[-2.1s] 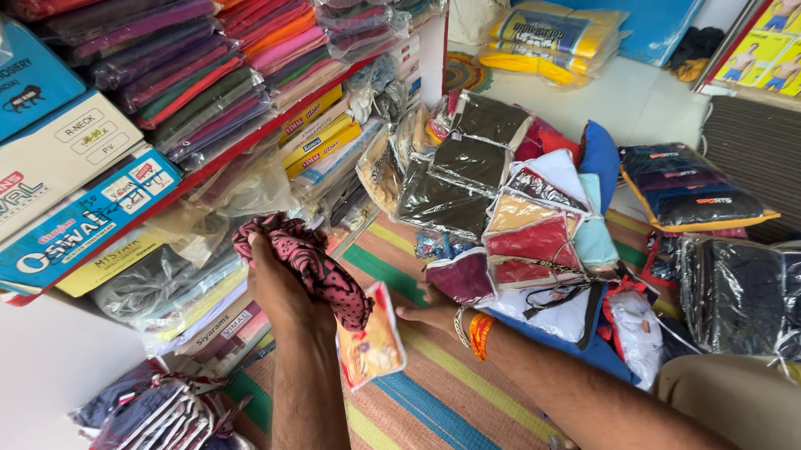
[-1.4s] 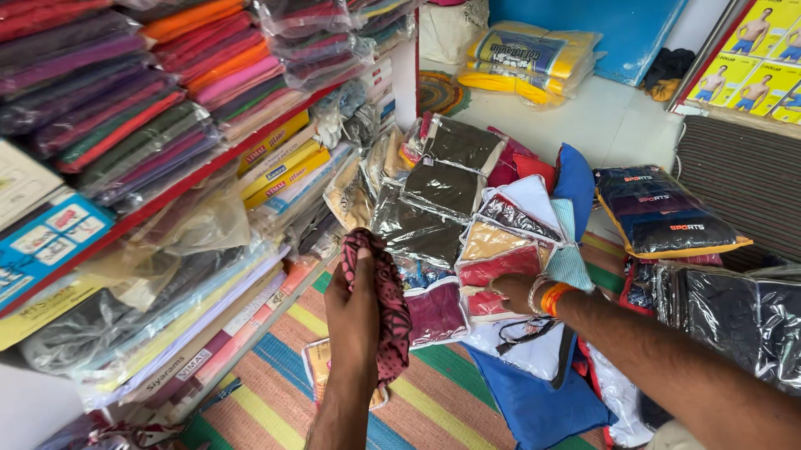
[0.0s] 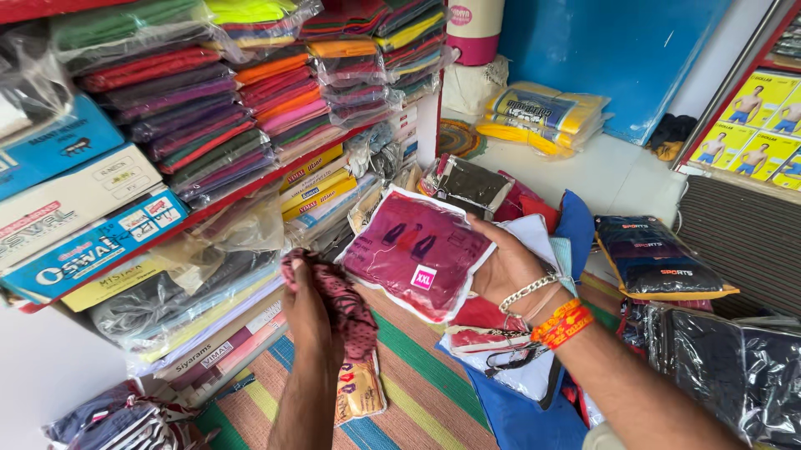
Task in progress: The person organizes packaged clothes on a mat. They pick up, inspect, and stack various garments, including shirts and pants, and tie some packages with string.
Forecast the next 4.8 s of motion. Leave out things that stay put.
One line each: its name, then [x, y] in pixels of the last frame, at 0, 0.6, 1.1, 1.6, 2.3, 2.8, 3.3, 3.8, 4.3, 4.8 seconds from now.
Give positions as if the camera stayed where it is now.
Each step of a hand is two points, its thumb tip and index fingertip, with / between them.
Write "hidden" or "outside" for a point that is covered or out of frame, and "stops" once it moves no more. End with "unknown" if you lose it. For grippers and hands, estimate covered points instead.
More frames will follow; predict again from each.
pink and black patterned cloth: [340, 304] [354, 295] [390, 241] [401, 279] [413, 312] [407, 259] [407, 256] [358, 275] [353, 281] [407, 258]
maroon garment in clear packet: [416, 254] [447, 255] [433, 278] [434, 274] [425, 276] [443, 287] [432, 289] [418, 297] [409, 301] [396, 295]
left hand: [300, 259]/[313, 257] [317, 262]/[341, 266] [398, 240]/[400, 240] [392, 260]/[374, 252] [391, 277]/[391, 268] [405, 259]/[401, 253] [411, 262]/[386, 244] [368, 241]/[370, 238] [318, 244]/[324, 231] [420, 263]/[393, 242]
right hand: [474, 218]/[449, 218] [491, 231]/[458, 227] [449, 257]/[409, 258] [457, 253]/[410, 258] [414, 278]/[391, 266] [438, 262]/[405, 264] [450, 252]/[411, 260] [496, 224]/[426, 252] [421, 287]/[407, 276] [434, 263]/[396, 272]

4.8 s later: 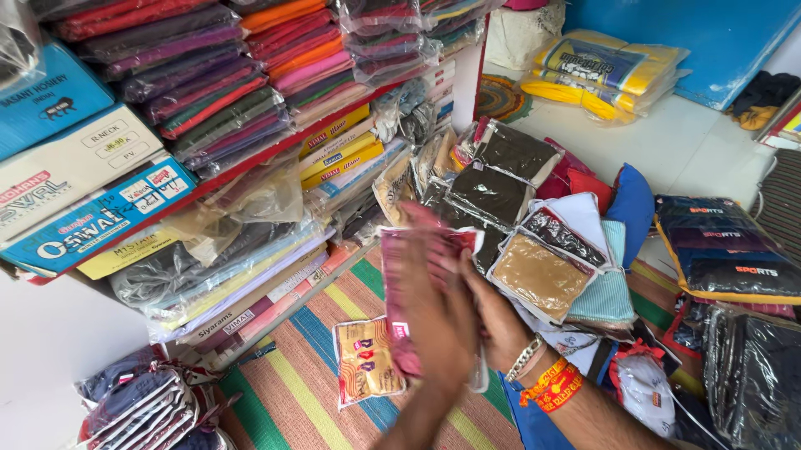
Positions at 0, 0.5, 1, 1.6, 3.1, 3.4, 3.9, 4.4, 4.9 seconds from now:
pink and black patterned cloth: [438, 250] [464, 266] [466, 259] [397, 297] [431, 311] [481, 241] [498, 263] [420, 297] [429, 313]
maroon garment in clear packet: [423, 300] [427, 285] [414, 295] [459, 285] [461, 310] [429, 299] [421, 297] [457, 297] [477, 258]
left hand: [454, 259]/[421, 228] [477, 283]/[438, 248] [473, 269]/[441, 227] [408, 251]/[401, 246] [402, 227]/[415, 228] [492, 267]/[469, 234] [512, 293]/[495, 251] [392, 231]/[392, 232] [396, 244]/[417, 249]
right hand: [469, 254]/[423, 259] [483, 247]/[450, 262] [475, 261]/[441, 251] [496, 228]/[464, 237] [481, 267]/[449, 261] [496, 252]/[458, 241] [496, 262]/[458, 263] [491, 234]/[453, 247] [545, 218]/[494, 216]

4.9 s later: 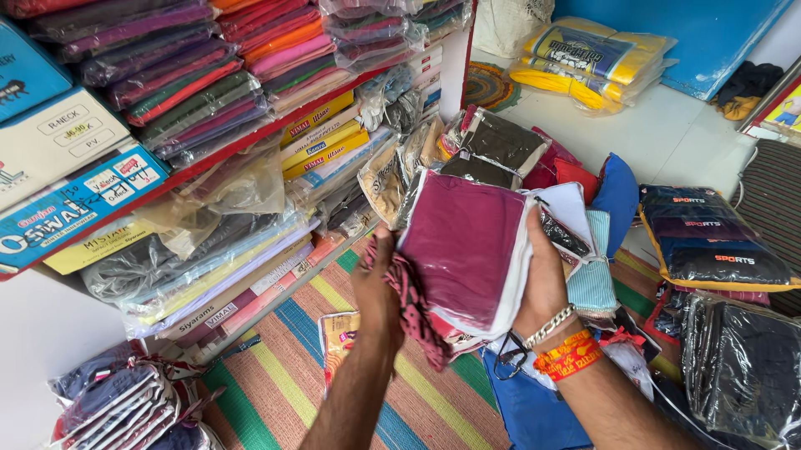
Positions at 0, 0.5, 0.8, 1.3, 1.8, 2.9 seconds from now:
pink and black patterned cloth: [413, 306] [490, 254] [439, 221] [508, 240] [393, 314] [424, 266]
maroon garment in clear packet: [463, 250] [443, 236] [467, 229] [461, 231] [452, 267] [456, 284]
left hand: [379, 235]/[401, 241] [494, 290]/[478, 250] [452, 240]/[428, 209] [518, 287]/[511, 250] [390, 235]/[399, 234] [424, 230]/[404, 201]
right hand: [533, 210]/[481, 207] [522, 217]/[466, 235] [510, 216]/[435, 219] [539, 204]/[467, 232] [508, 222]/[461, 227] [481, 242]/[431, 239]

